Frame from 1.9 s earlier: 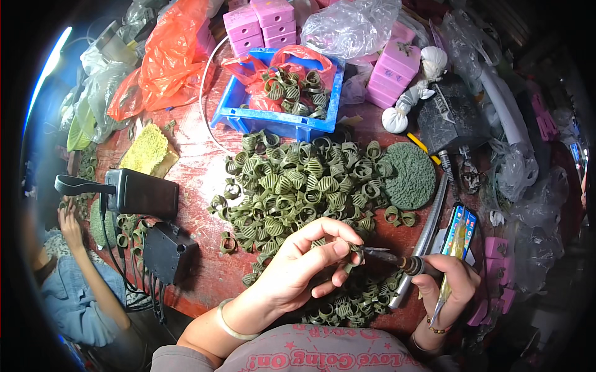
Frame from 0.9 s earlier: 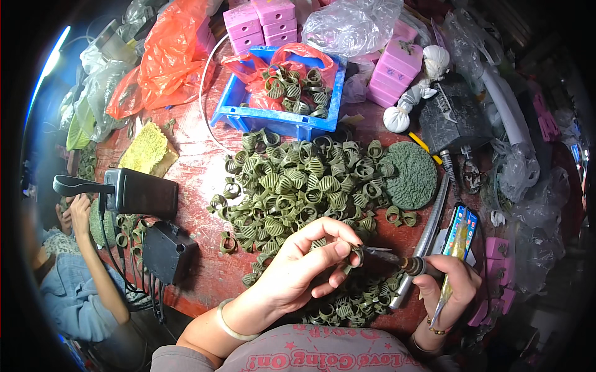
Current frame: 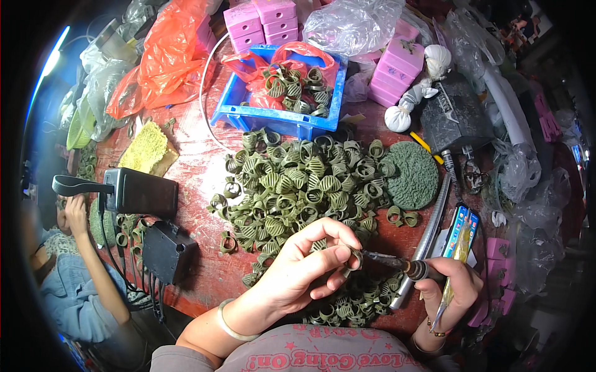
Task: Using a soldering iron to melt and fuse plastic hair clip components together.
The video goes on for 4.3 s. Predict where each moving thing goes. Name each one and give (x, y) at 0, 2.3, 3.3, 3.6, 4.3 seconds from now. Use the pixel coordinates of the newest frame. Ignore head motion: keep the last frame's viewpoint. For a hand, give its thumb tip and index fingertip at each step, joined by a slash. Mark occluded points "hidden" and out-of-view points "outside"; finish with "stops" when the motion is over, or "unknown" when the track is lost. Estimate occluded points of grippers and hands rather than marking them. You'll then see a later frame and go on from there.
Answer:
soldering iron: (416, 270) hidden (402, 270) (417, 268) (445, 231)
yellow-wrapped craft knife: (452, 281) hidden (443, 276) (454, 280) (466, 265)

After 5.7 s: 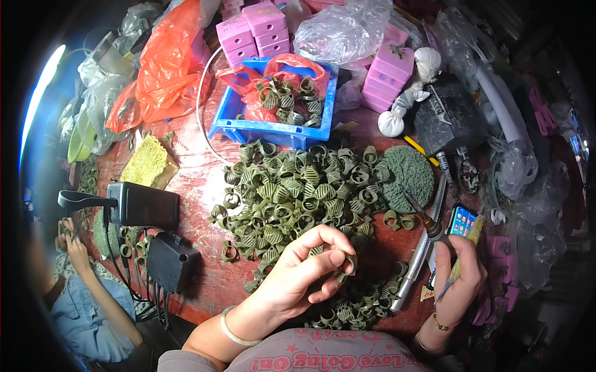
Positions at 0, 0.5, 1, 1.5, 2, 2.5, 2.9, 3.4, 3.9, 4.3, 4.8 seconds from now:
soldering iron: (435, 231) (434, 232) (433, 234) (446, 258) (441, 261) (425, 267) (420, 269) stops
yellow-wrapped craft knife: (458, 263) (458, 263) (458, 264) (468, 281) (466, 281) (457, 282) (454, 282) stops
handful of green ribbed plastic pieces: (341, 262) (341, 262) (343, 261) (341, 256) (340, 256) (337, 251) (338, 251) (338, 251) (337, 251) (337, 251) hidden
left hand: (337, 252)/(343, 249) (340, 252)/(345, 248) (339, 252)/(349, 247) (351, 264)/(358, 239) (353, 269)/(354, 241) (349, 262)/(349, 235) (350, 259)/(351, 235) unknown
right hand: (437, 245)/(450, 239) (436, 246)/(450, 240) (434, 249)/(448, 242) (447, 264)/(451, 257) (441, 272)/(447, 261) (421, 280)/(440, 262) (416, 279)/(437, 264) stops

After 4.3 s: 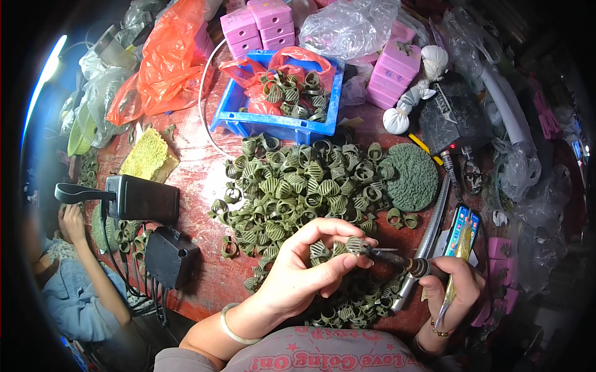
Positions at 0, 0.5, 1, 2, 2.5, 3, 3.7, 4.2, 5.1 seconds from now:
soldering iron: (418, 267) (419, 267) (420, 269) (444, 222) (446, 254) (423, 267) stops
yellow-wrapped craft knife: (453, 282) (452, 282) (453, 283) (463, 257) (470, 273) (457, 279) stops
right hand: (419, 278)/(438, 264) (415, 279)/(437, 264) (415, 280)/(436, 263) (445, 234)/(459, 230) (442, 265)/(455, 256) (420, 281)/(442, 263) stops

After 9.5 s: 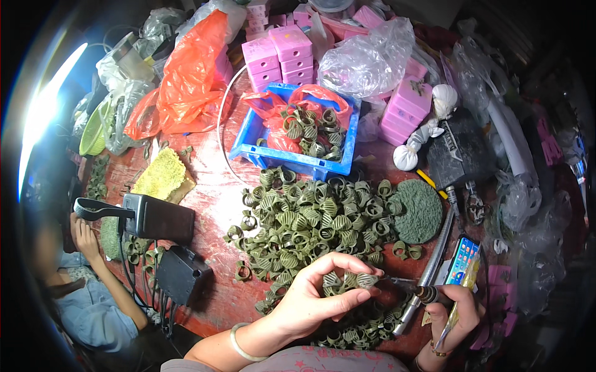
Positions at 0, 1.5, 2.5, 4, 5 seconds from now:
soldering iron: (427, 294) (436, 291) (415, 291) (434, 268) (439, 284)
yellow-wrapped craft knife: (458, 303) (462, 303) (448, 304) (454, 291) (447, 293)
handful of green ribbed plastic pieces: (349, 281) (350, 287) (351, 287) (353, 289) (359, 299)
green ribbed plastic ring: (414, 252) (414, 252) (414, 252) (414, 252) (404, 294)
left hand: (362, 295)/(363, 271) (338, 263)/(361, 268) (338, 265)/(360, 268) (373, 306)/(367, 278) (379, 312)/(384, 290)
right hand: (423, 306)/(443, 291) (429, 302)/(446, 288) (413, 303)/(435, 287) (424, 280)/(440, 276) (411, 289)/(426, 281)

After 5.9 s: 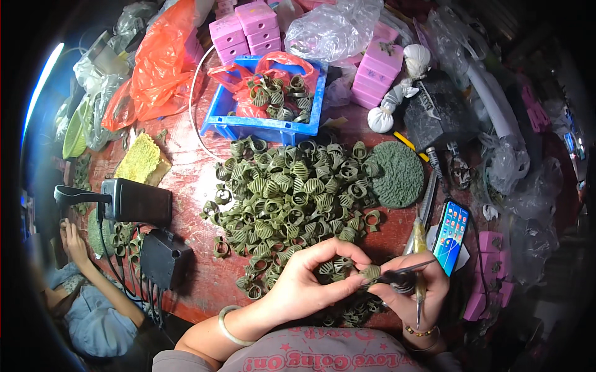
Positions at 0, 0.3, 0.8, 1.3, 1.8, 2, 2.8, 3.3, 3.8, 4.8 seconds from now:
soldering iron: (403, 280) (410, 283) (403, 279) (404, 278) (419, 274) (423, 267) (412, 274) (402, 267) (401, 267) (412, 249)
yellow-wrapped craft knife: (420, 274) (424, 273) (420, 273) (421, 273) (432, 270) (433, 267) (428, 269) (423, 273) (423, 270) (432, 261)
handful of green ribbed plastic pieces: (337, 270) (339, 268) (335, 269) (335, 269) (339, 276) (340, 295) (341, 283) (335, 276) (333, 272) hidden
left hand: (360, 282)/(362, 261) (365, 283)/(369, 259) (363, 290)/(368, 254) (363, 291)/(370, 250) (364, 278)/(379, 264) (352, 263)/(374, 267) (367, 284)/(376, 281) (362, 286)/(368, 261) (359, 278)/(363, 257) (281, 95)/(294, 80)
right hand: (376, 282)/(402, 269) (372, 287)/(400, 273) (376, 286)/(397, 272) (380, 279)/(397, 269) (389, 277)/(406, 267) (390, 269)/(413, 262) (386, 277)/(406, 262) (377, 277)/(401, 262) (379, 275)/(400, 262) (394, 258)/(412, 252)

